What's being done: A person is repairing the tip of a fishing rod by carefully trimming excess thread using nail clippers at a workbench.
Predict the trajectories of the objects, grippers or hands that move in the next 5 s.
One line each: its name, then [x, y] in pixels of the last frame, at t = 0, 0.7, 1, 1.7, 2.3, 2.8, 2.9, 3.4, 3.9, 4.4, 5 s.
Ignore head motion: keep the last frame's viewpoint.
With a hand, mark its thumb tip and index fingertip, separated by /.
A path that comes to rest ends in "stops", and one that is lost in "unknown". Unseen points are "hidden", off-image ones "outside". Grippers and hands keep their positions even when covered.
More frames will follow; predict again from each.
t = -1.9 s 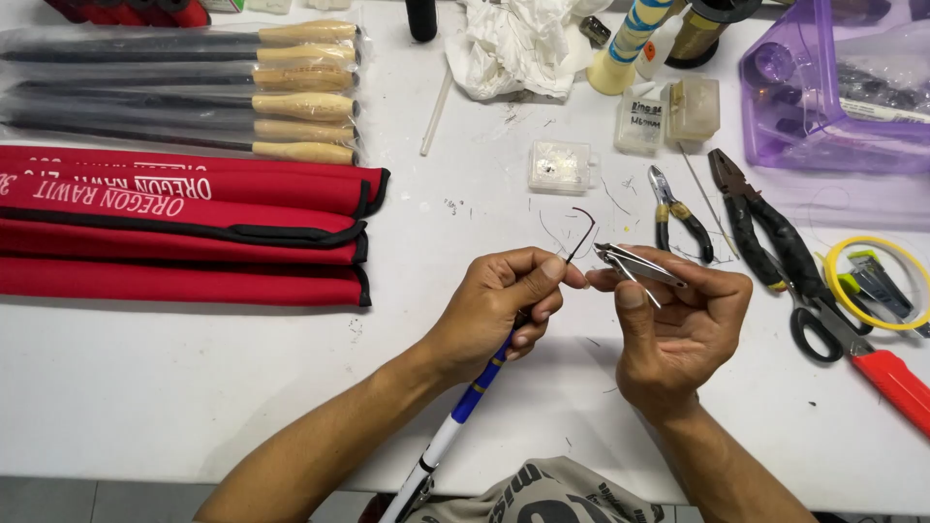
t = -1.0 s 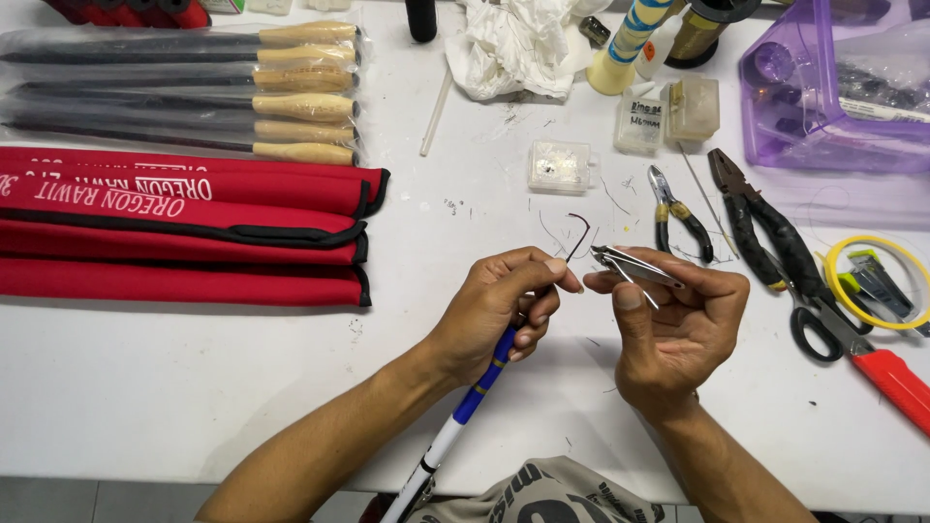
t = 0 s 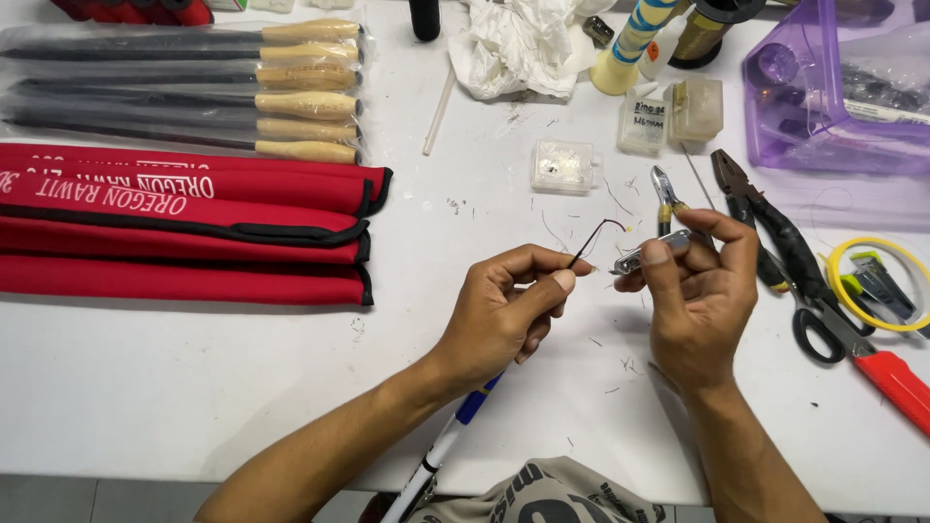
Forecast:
blue and white telescopic fishing rod: [487, 386] [484, 388] [487, 380] [501, 377] [506, 383] [509, 384] [511, 384] [509, 382] [493, 369] [437, 330] [412, 304]
silver nail clippers: [650, 253] [619, 286] [624, 292] [624, 292] [624, 292] [624, 292] [624, 292] [624, 292] [624, 292] [625, 274] [494, 210]
left hand: [570, 274]/[583, 276] [569, 278]/[585, 269] [566, 269]/[571, 266] [545, 247]/[558, 262] [557, 291]/[578, 313] [575, 333]/[576, 335] [589, 326]/[590, 329] [572, 317]/[591, 316] [551, 277]/[573, 240] [477, 235]/[495, 195] [441, 206]/[449, 167]
right hand: [652, 246]/[680, 222] [613, 264]/[629, 278] [621, 245]/[626, 257] [596, 240]/[593, 245] [718, 120]/[718, 134] [778, 73]/[776, 91] [789, 64]/[785, 85] [799, 50]/[796, 73] [591, 205]/[589, 208] [612, 262]/[636, 258] [505, 206]/[523, 170]

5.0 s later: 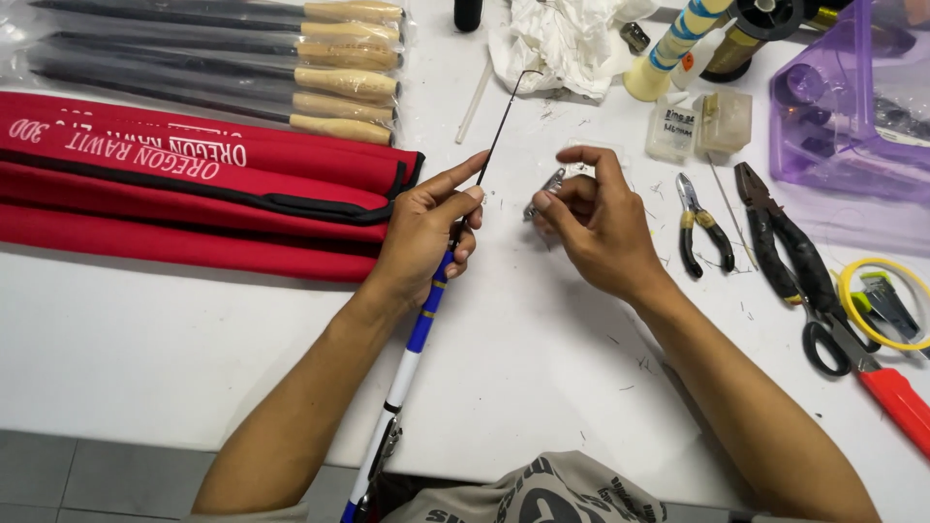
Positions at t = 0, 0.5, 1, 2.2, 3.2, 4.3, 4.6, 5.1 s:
blue and white telescopic fishing rod: [439, 286] [437, 289] [438, 288] [438, 289] [465, 313] [465, 314] [465, 315] [476, 322]
silver nail clippers: [545, 193] [510, 179] [510, 180] [524, 178] [625, 154] [602, 158] [601, 159] [630, 169]
left hand: [478, 191]/[487, 154] [476, 197]/[487, 158] [478, 197]/[488, 158] [477, 197]/[490, 159] [509, 223]/[525, 188] [511, 223]/[522, 219] [513, 223]/[524, 219] [526, 231]/[539, 226]
right hand: [541, 196]/[560, 163] [510, 189]/[531, 171] [510, 185]/[527, 173] [526, 189]/[543, 168] [629, 155]/[650, 149] [598, 165]/[617, 159] [599, 166]/[617, 159] [624, 179]/[646, 175]

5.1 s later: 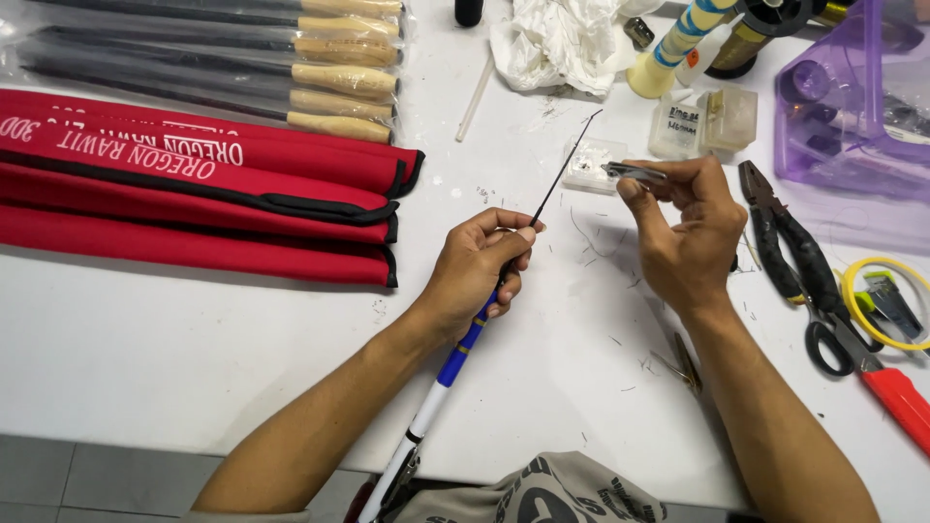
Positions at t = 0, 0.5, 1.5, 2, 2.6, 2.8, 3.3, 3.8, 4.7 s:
blue and white telescopic fishing rod: [477, 325] [519, 356] stops
silver nail clippers: [635, 173] [662, 253] [634, 263] stops
left hand: [528, 233]/[540, 228] [591, 252]/[610, 243] [582, 256]/[594, 250] [583, 256]/[593, 251] [584, 255]/[593, 252] [586, 254]/[593, 253] stops
right hand: [627, 180]/[650, 176] [656, 257]/[679, 255] [625, 273]/[655, 271] [620, 274]/[646, 269] stops

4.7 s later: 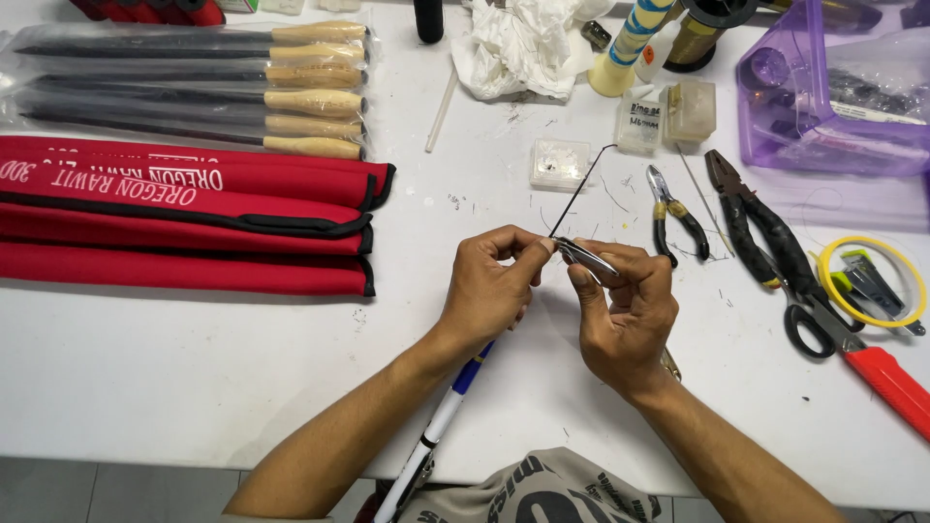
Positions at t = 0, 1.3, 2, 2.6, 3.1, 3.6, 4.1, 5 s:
blue and white telescopic fishing rod: [482, 354] [484, 351] [492, 335] [492, 337] [485, 349] [486, 348] [483, 356] [482, 358]
silver nail clippers: [586, 257] [586, 256] [642, 236] [638, 238] [617, 248] [618, 246] [607, 249] [595, 253]
right hand: [576, 269]/[601, 262] [576, 269]/[603, 259] [628, 250]/[665, 238] [622, 257]/[662, 240] [605, 269]/[645, 249] [607, 270]/[645, 248] [595, 273]/[633, 248] [591, 269]/[615, 253]

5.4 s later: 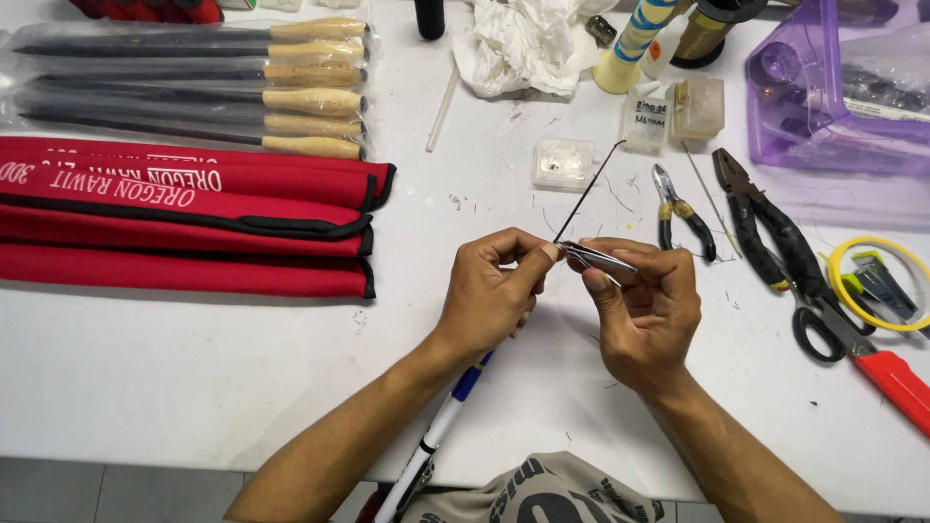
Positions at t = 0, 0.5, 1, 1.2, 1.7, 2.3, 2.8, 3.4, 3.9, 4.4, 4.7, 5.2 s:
silver nail clippers: [599, 257] [598, 257] [604, 254] [600, 254] [599, 256] [601, 254] [605, 253] [606, 253] [618, 245] [627, 244] [625, 245] [621, 264]
right hand: [592, 274]/[617, 257] [593, 274]/[618, 257] [595, 273]/[625, 253] [592, 276]/[620, 256] [594, 273]/[616, 256] [595, 273]/[620, 253] [597, 270]/[626, 251] [596, 272]/[628, 249] [607, 264]/[640, 239] [617, 258]/[650, 233] [618, 259]/[644, 229] [633, 258]/[624, 261]

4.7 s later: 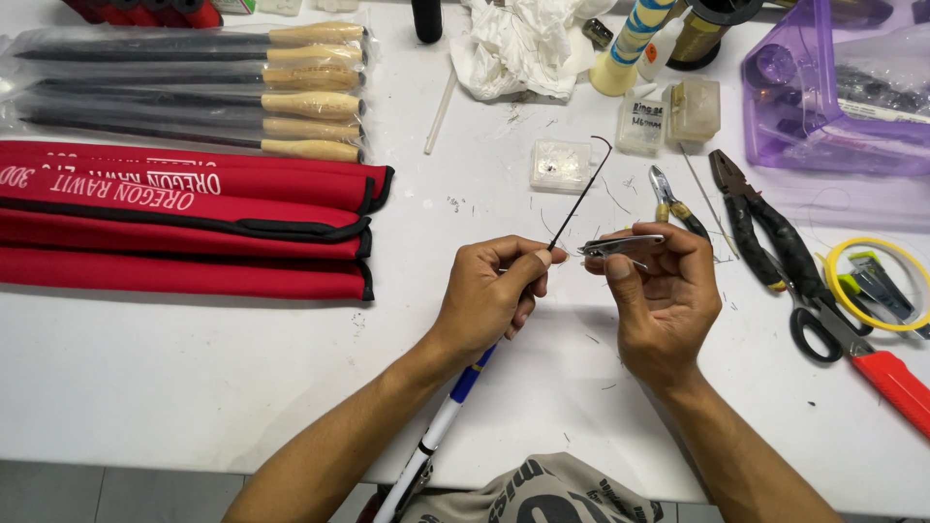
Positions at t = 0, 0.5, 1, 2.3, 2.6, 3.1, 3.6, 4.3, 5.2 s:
blue and white telescopic fishing rod: [482, 359] [477, 363] [468, 365] [476, 340] [481, 341] [491, 352] [510, 348] [496, 358] [494, 360]
silver nail clippers: [622, 245] [618, 264] [615, 265] [646, 238] [634, 247] [622, 228] [645, 243] [627, 256] [628, 259]
left hand: [545, 258]/[564, 255] [549, 262]/[557, 255] [551, 263]/[554, 265] [549, 254]/[548, 261] [547, 248]/[555, 257] [559, 254]/[567, 255] [578, 250]/[595, 253] [566, 257]/[584, 269] [563, 262]/[577, 265]
right hand: [615, 259]/[641, 230] [630, 258]/[622, 262] [629, 266]/[623, 269] [654, 238]/[654, 242] [640, 250]/[641, 252] [617, 242]/[661, 208] [644, 254]/[679, 234] [624, 278]/[661, 257] [621, 279]/[660, 258]

